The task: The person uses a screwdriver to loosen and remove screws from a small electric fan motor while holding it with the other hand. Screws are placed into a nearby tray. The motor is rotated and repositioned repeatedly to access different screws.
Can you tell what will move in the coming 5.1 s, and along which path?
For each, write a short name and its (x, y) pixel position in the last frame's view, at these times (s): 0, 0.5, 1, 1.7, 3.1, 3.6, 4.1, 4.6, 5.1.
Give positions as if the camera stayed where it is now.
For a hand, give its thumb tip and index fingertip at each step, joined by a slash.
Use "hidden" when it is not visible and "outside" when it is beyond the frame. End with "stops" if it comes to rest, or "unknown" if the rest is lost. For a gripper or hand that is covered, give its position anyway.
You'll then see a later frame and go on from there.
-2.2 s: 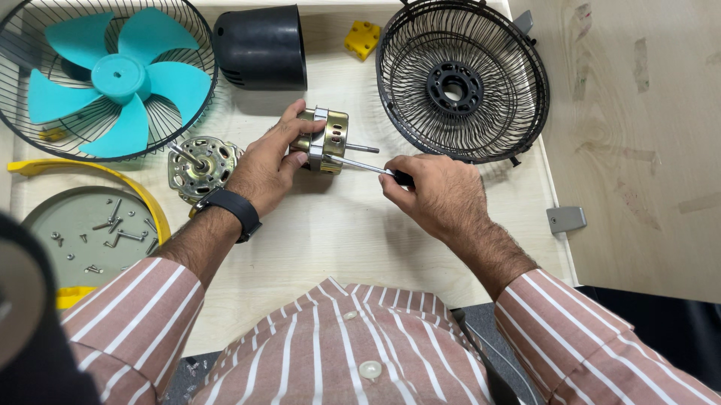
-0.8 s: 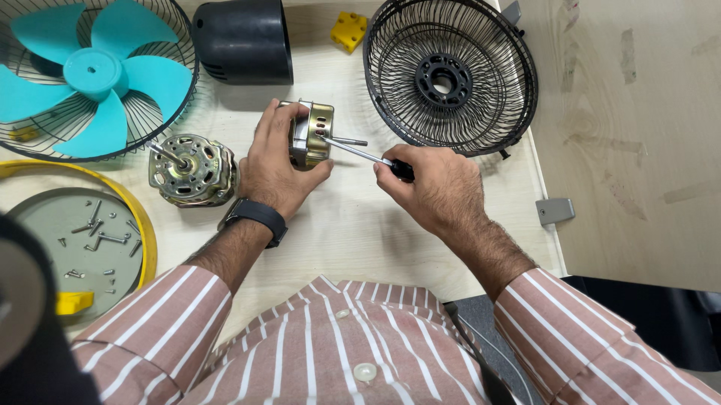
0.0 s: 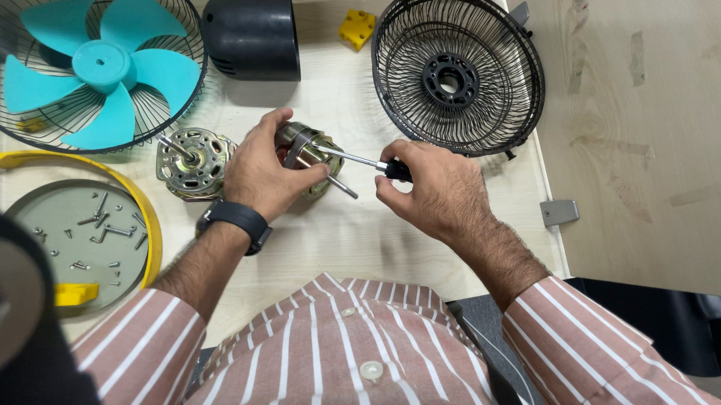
small brass-colored fan motor with grey band: (309, 155) (312, 157) (311, 157) (311, 156) (309, 171) (310, 169) (305, 170) (294, 175) (292, 182)
left hand: (327, 174)/(287, 117) (331, 166)/(305, 126) (330, 165)/(304, 126) (326, 175)/(290, 125) (328, 190)/(296, 141) (333, 188)/(292, 138) (339, 185)/(291, 141) (313, 202)/(293, 143) (305, 207)/(285, 151)
right hand: (382, 181)/(392, 162) (380, 186)/(385, 164) (379, 187)/(383, 168) (385, 185)/(387, 166) (396, 181)/(397, 203) (392, 187)/(399, 178) (388, 177)/(406, 181) (393, 163)/(398, 180) (394, 153)/(411, 177)

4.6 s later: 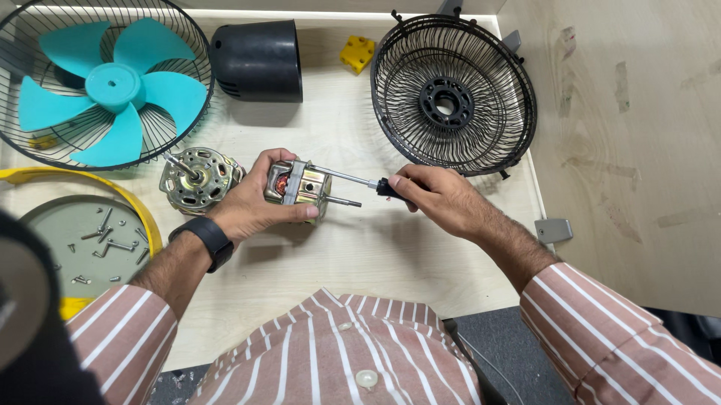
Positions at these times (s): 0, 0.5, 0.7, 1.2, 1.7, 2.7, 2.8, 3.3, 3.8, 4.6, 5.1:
small brass-colored fan motor with grey band: (299, 190) (296, 196) (297, 197) (298, 196) (300, 196) (304, 197) (304, 196) (303, 197) (293, 201) (289, 201) (301, 197)
black-handled screwdriver: (375, 185) (373, 181) (374, 179) (376, 180) (377, 178) (380, 181) (380, 182) (380, 186) (367, 187) (361, 183) (373, 179)
left hand: (316, 215)/(297, 160) (308, 220)/(290, 167) (312, 219)/(293, 165) (313, 217)/(294, 164) (315, 219)/(294, 165) (319, 219)/(300, 167) (318, 220)/(300, 170) (318, 222)/(300, 169) (307, 224)/(289, 174) (303, 227)/(281, 176) (315, 223)/(289, 170)
right hand: (392, 179)/(397, 196) (393, 170)/(410, 194) (390, 177)/(409, 191) (396, 168)/(413, 197) (397, 174)/(411, 189) (400, 183)/(411, 187) (400, 189)/(410, 190) (397, 189)/(405, 192) (393, 183)/(399, 198) (384, 189)/(394, 188) (401, 175)/(410, 189)

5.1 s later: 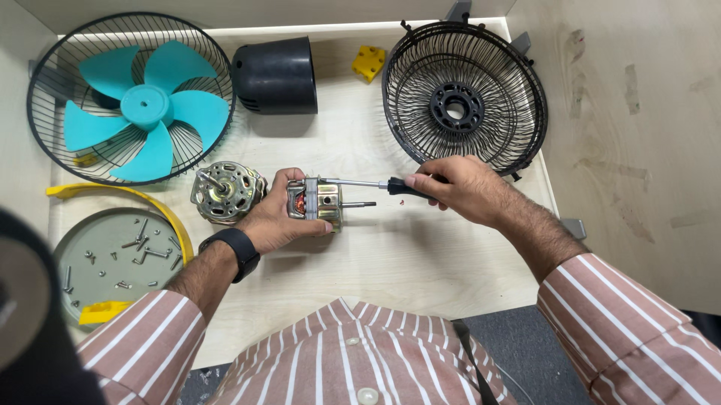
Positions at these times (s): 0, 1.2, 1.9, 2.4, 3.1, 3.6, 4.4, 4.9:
right hand: (413, 179)/(423, 193) (410, 184)/(418, 203) (406, 188)/(411, 190) (410, 185)/(422, 195) (414, 210)/(419, 200) (420, 177)/(430, 198) (417, 192)/(417, 190) (413, 195)/(409, 180)

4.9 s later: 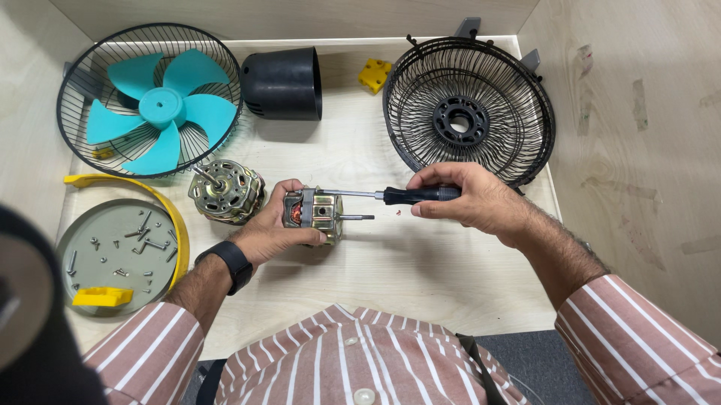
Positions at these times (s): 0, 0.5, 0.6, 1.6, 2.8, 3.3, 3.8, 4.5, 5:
right hand: (414, 207)/(412, 192) (421, 177)/(427, 208) (420, 184)/(426, 205) (412, 200)/(422, 203) (418, 194)/(423, 214) (410, 190)/(431, 231) (403, 210)/(426, 212) (405, 208)/(420, 206) (406, 206)/(420, 201)

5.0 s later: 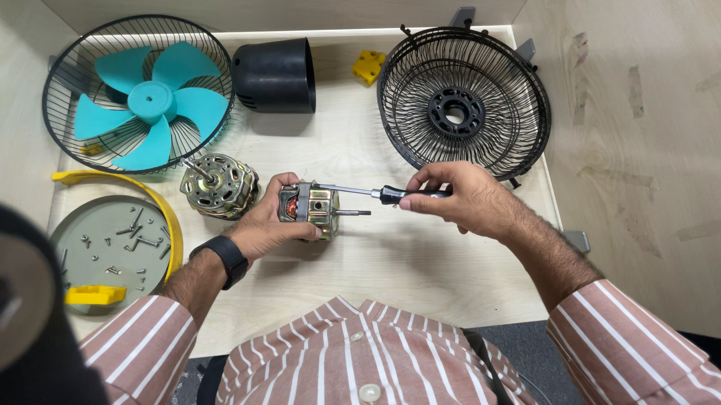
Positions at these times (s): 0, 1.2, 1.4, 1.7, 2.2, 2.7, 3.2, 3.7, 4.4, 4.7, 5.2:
black-handled screwdriver: (377, 194) (378, 197) (377, 196) (378, 196) (378, 199) (379, 199) (378, 199) (379, 201) (362, 167) (323, 193) (324, 195)
right hand: (402, 200)/(415, 195) (406, 193)/(416, 205) (408, 193)/(420, 199) (415, 184)/(424, 213) (420, 182)/(425, 217) (401, 201)/(413, 206) (397, 210)/(406, 202) (403, 205)/(412, 212) (353, 192)/(371, 177) (309, 222)/(328, 187) (318, 223)/(329, 197)

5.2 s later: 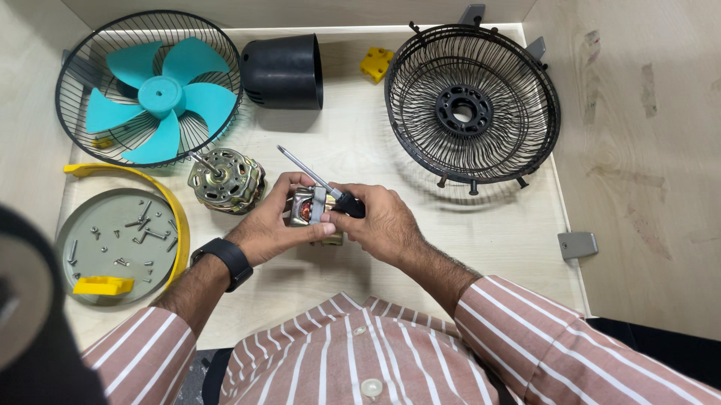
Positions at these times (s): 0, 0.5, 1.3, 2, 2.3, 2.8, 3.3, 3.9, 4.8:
left hand: (326, 228)/(310, 184) (306, 189)/(306, 191) (304, 185)/(307, 182) (309, 186)/(315, 183) (299, 170)/(313, 188) (305, 182)/(307, 182) (302, 188)/(311, 190) (296, 174)/(309, 191) (303, 171)/(308, 195)

